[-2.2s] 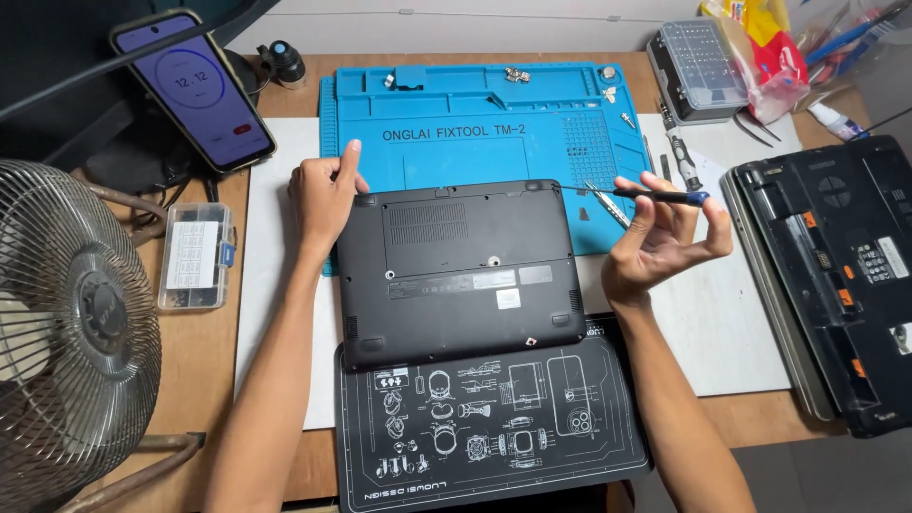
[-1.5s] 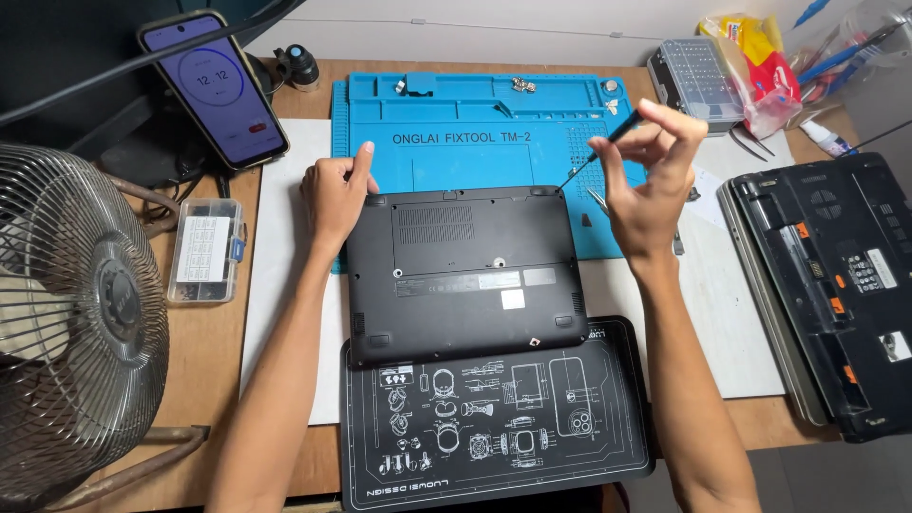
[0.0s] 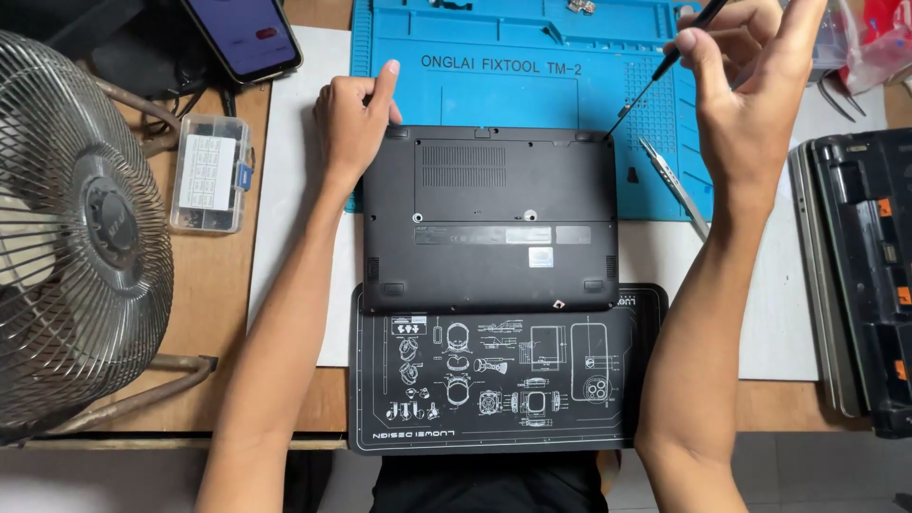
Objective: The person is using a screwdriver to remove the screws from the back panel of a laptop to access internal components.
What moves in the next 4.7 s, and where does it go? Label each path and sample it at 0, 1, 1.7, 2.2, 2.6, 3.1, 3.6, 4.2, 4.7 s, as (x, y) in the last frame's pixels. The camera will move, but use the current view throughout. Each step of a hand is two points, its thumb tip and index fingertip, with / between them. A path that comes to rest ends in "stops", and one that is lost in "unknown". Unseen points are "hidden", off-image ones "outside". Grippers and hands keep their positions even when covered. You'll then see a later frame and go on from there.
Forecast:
black precision screwdriver: (667, 63) (681, 35) (366, 189) (332, 174) (337, 173) (328, 166) (329, 178) (326, 165) (328, 172)
left hand: (394, 64)/(396, 128) (392, 63)/(395, 128) (391, 64)/(396, 126) (388, 63)/(395, 124) (390, 62)/(397, 127) (371, 73)/(403, 121) (393, 65)/(391, 129) (391, 65)/(398, 125) (385, 85)/(394, 138)
right hand: (687, 19)/outside (682, 14)/outside (375, 196)/(371, 157) (321, 189)/(327, 153) (315, 191)/(325, 164) (315, 188)/(315, 166) (322, 192)/(324, 178) (326, 187)/(315, 180) (331, 187)/(321, 171)

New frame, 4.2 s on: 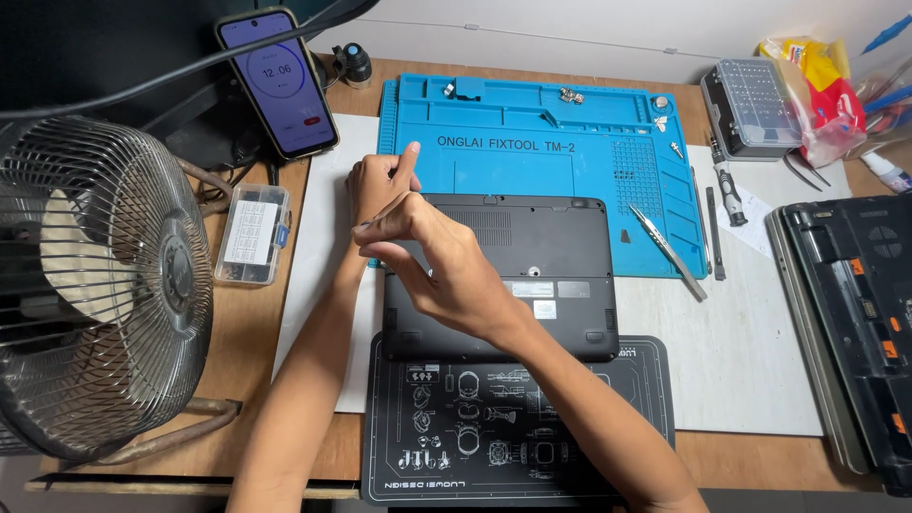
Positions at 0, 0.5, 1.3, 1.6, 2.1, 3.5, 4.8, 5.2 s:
black precision screwdriver: (370, 227) (372, 232) (386, 235) (383, 234) (385, 230) (433, 182) (468, 167) (457, 161)
left hand: (416, 146)/(419, 193) (410, 161)/(416, 204) (391, 223)/(400, 200) (394, 234)/(409, 210) (399, 231)/(416, 229) (394, 231)/(399, 235) (377, 223)/(400, 203) (378, 221)/(397, 200)
right hand: (368, 245)/(362, 238) (373, 244)/(367, 231) (384, 228)/(376, 207) (387, 226)/(374, 204) (393, 222)/(382, 186) (442, 174)/(476, 129) (474, 152)/(503, 115) (463, 153)/(481, 123)

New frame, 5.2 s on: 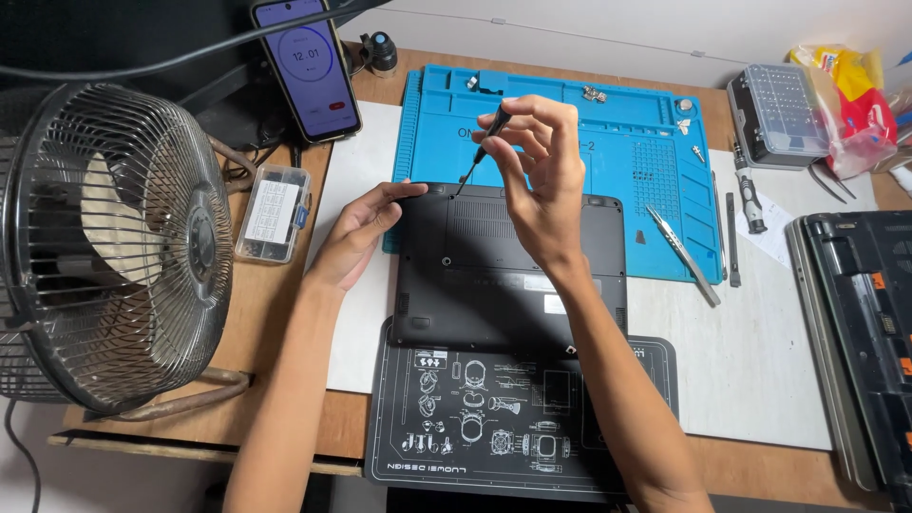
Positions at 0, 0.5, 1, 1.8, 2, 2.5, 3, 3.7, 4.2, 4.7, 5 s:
black precision screwdriver: (483, 148) (471, 150) (467, 152) (469, 151) (470, 158) (466, 162) (463, 153) (505, 173) (718, 186) (514, 287) (432, 330)
right hand: (489, 141)/(510, 111) (478, 143)/(489, 109) (472, 142)/(482, 110) (469, 140)/(487, 106) (467, 147)/(489, 119) (469, 146)/(485, 127) (456, 153)/(482, 113) (514, 167)/(567, 121) (743, 172)/(803, 155) (533, 286)/(584, 264) (438, 338)/(466, 312)

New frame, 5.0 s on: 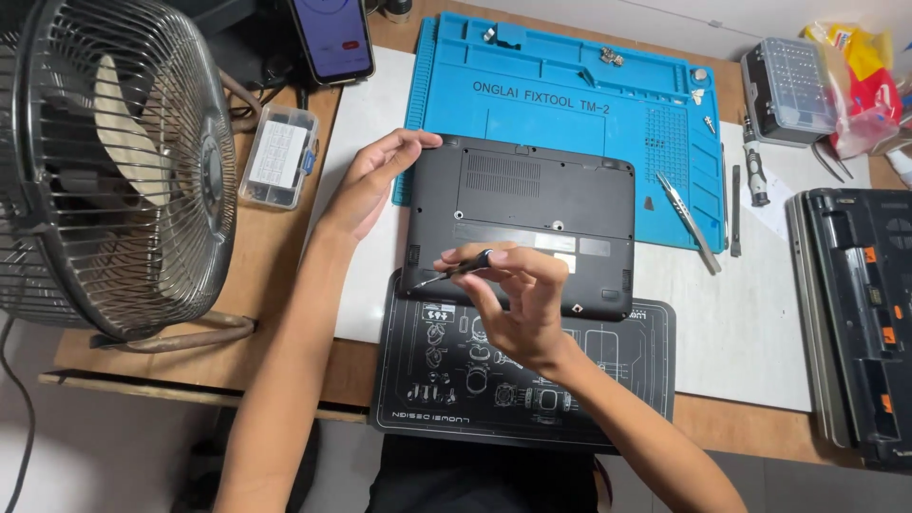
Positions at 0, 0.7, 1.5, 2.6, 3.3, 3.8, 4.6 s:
black precision screwdriver: (456, 269) (421, 288) (417, 267) hidden hidden hidden (407, 243)
right hand: (460, 279)/(494, 250) (408, 303)/(433, 291) (406, 296)/(418, 272) (395, 273)/(392, 268) (401, 274)/(398, 259) (396, 278)/(399, 262) (416, 250)/(406, 220)

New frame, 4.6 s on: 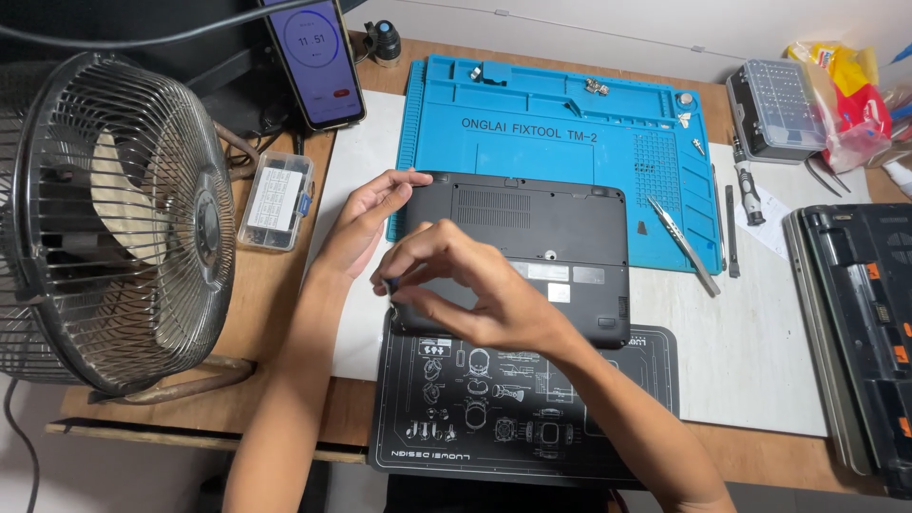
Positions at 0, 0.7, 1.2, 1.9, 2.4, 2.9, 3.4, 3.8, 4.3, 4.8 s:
black precision screwdriver: (392, 291) (503, 159) (496, 158) (543, 173) (723, 231) (720, 234) (711, 233) (695, 232) (704, 236) (702, 234)
left hand: (411, 186)/(429, 177) (430, 220)/(435, 214) (433, 220)/(430, 221) (429, 214)/(442, 184) (432, 207)/(443, 184) (431, 204)/(443, 186) stops
right hand: (401, 297)/(389, 270) (526, 151)/(572, 126) (506, 159)/(550, 125) (560, 161)/(618, 137) (748, 219)/(809, 211) (739, 228)/(794, 216) (727, 221)/(766, 204) (706, 211)/(745, 202) (736, 224)/(768, 221) (738, 224)/(768, 214)

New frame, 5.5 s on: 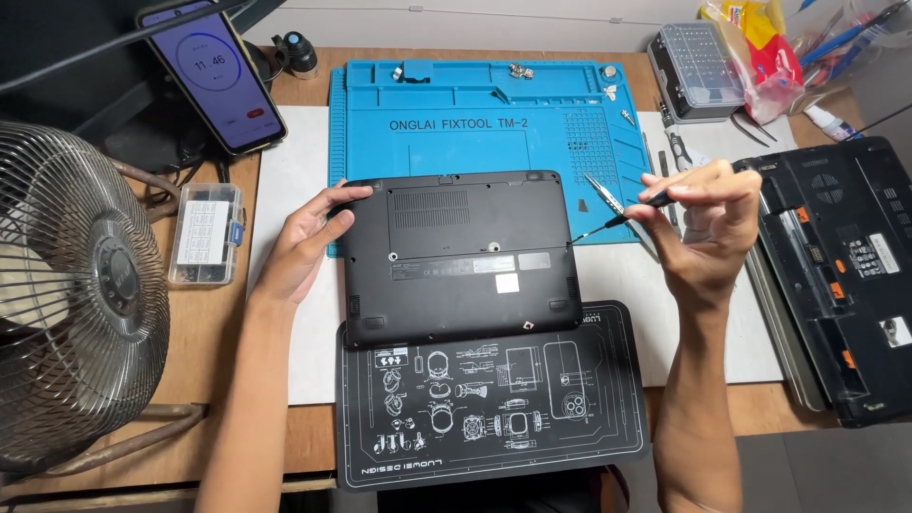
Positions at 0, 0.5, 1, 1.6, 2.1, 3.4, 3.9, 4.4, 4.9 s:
black precision screwdriver: (621, 218) (617, 199) (618, 162) (600, 121) (597, 123) (597, 118) (594, 113) stops
right hand: (631, 209)/(686, 193) (635, 194)/(670, 171) (643, 157)/(686, 152) (615, 96)/(657, 73) (601, 90)/(650, 72) (600, 84)/(644, 65) (593, 89)/(636, 65) (600, 86)/(635, 58) (596, 88)/(631, 59)

